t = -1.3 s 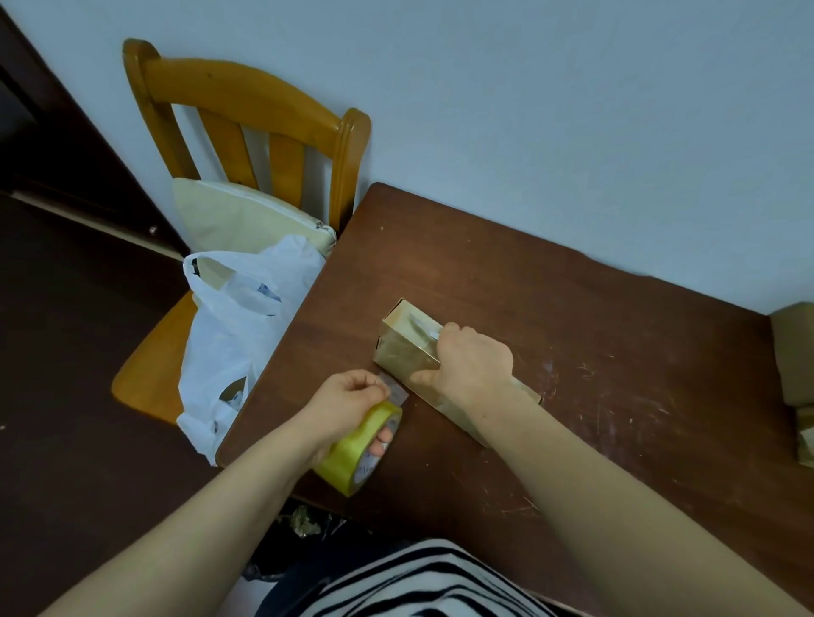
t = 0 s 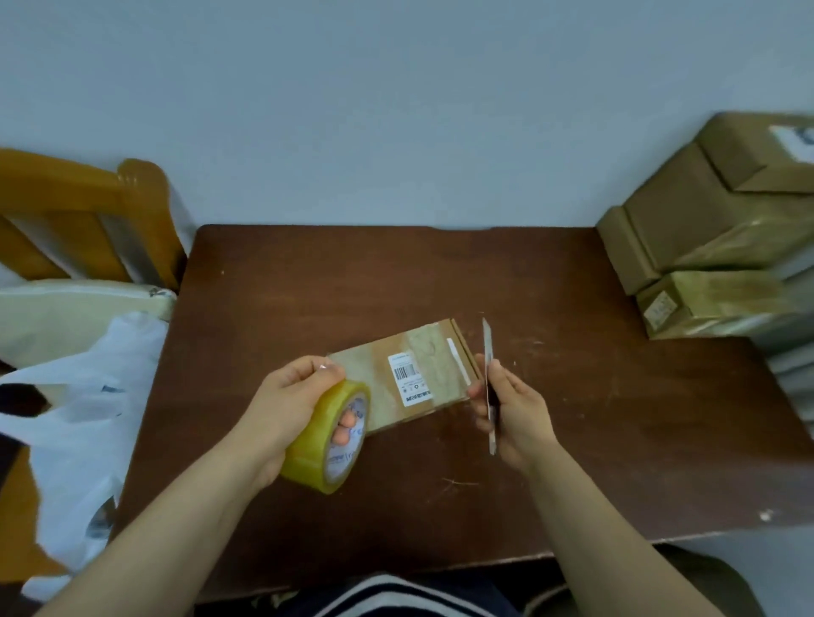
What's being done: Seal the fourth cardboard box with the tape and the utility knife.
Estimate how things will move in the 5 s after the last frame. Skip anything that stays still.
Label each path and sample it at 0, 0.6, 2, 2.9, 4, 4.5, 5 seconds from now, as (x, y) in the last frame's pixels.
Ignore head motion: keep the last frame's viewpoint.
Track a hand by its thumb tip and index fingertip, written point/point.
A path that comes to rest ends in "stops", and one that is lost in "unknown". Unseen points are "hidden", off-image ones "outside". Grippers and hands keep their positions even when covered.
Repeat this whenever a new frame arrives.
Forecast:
yellowish packing tape roll: (328, 436) (447, 410) (510, 333) (450, 334) (442, 339) (443, 345) (446, 345)
slim silver utility knife: (490, 388) (532, 412) (551, 387) stops
left hand: (345, 365)/(343, 379) (447, 349)/(445, 359) (492, 325)/(477, 279) (426, 316)/(433, 335) (405, 319)/(426, 331) (374, 299)/(379, 285) (428, 344)/(421, 341)
right hand: (487, 365)/(470, 363) (516, 426)/(505, 377) (485, 315)/(495, 315) (450, 322)/(459, 297) (454, 356)/(443, 343) (455, 361)/(445, 348) (441, 344)/(443, 343)

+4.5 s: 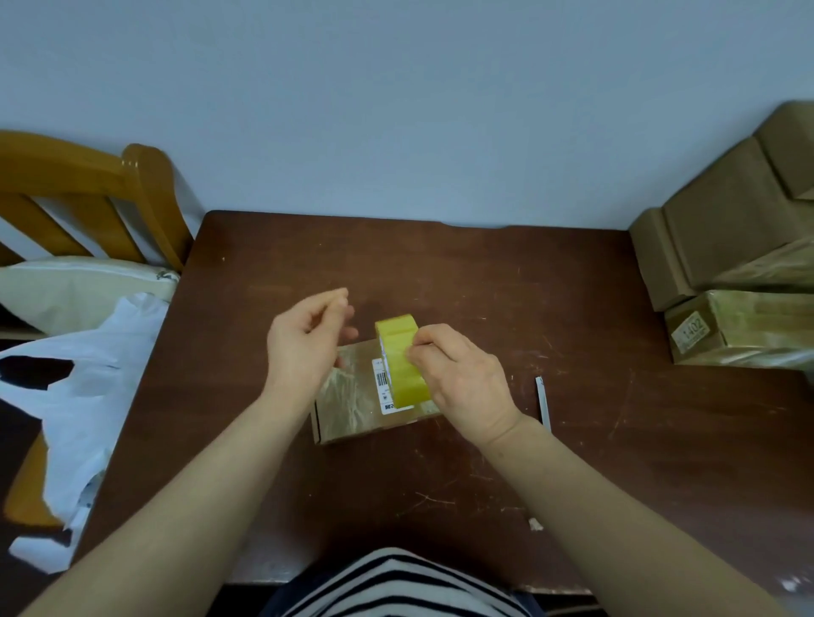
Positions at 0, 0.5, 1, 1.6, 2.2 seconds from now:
flat cardboard box with barcode label: (375, 388) (375, 388) (375, 388) (390, 383) (414, 325)
yellowish packing tape roll: (403, 361) (404, 363) (407, 365) (545, 382) (546, 385)
left hand: (342, 304)/(349, 289) (396, 356)/(390, 352) (398, 347)/(386, 328) (334, 385)/(327, 369) (352, 332)/(327, 322)
right hand: (429, 375)/(415, 362) (413, 356)/(416, 355) (411, 343)/(430, 326) (514, 415)/(515, 382) (472, 339)/(496, 319)

